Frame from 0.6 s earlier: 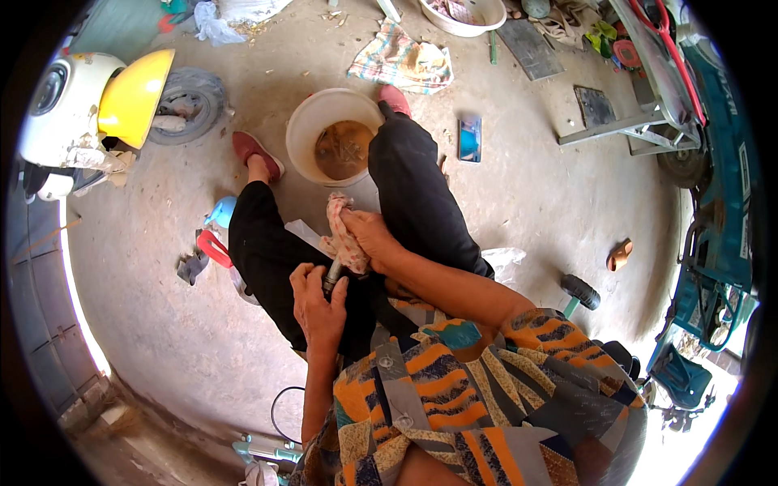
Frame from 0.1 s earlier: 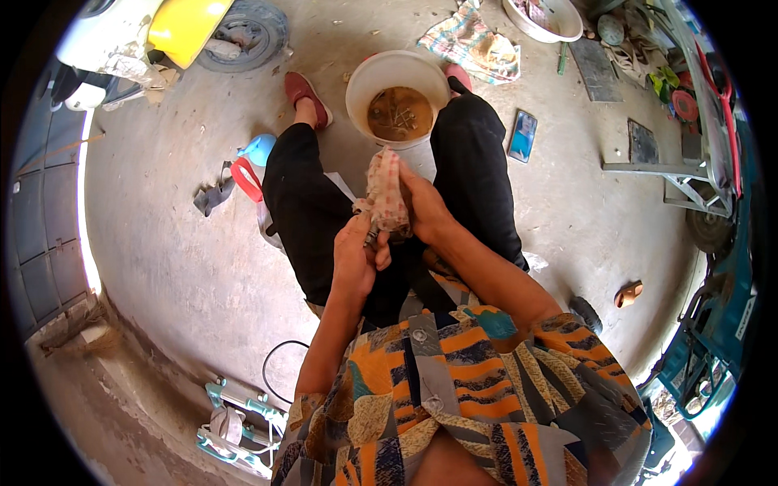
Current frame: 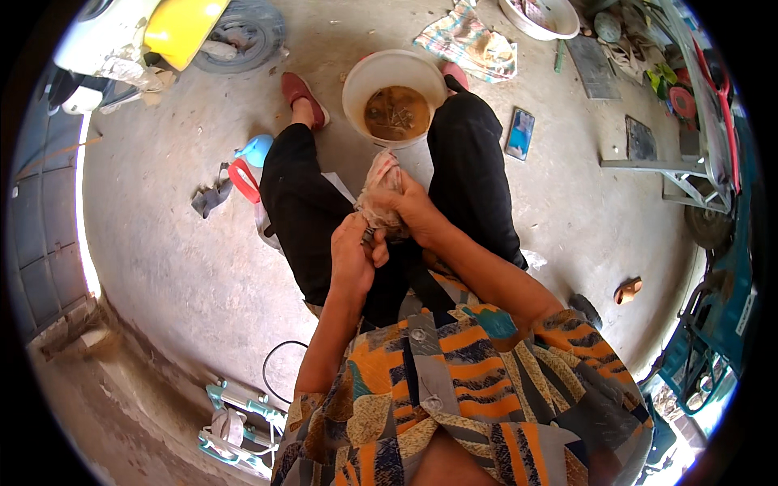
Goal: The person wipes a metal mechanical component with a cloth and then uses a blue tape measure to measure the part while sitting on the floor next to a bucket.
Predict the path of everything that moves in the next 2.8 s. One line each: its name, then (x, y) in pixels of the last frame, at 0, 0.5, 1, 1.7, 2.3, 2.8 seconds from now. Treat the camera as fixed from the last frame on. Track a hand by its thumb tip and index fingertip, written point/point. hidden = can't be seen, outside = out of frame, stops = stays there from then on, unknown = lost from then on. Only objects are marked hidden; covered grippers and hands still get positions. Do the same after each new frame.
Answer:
stained pinkish-white cloth rag: (381, 192) (387, 200) (367, 195) (382, 191) (372, 199) (390, 161)
cylindrical metal shaft: (368, 233) (375, 239) (361, 239) (378, 223) (368, 221) (355, 194)
left hand: (359, 212)/(374, 220) (381, 237)/(377, 233) (346, 220)/(363, 225) (341, 210)/(349, 221) (330, 194)/(345, 203) (326, 197)/(336, 205)
right hand: (379, 182)/(374, 180) (393, 169)/(386, 174) (364, 188)/(354, 213) (377, 178)/(370, 199) (372, 183)/(365, 212) (390, 172)/(378, 166)

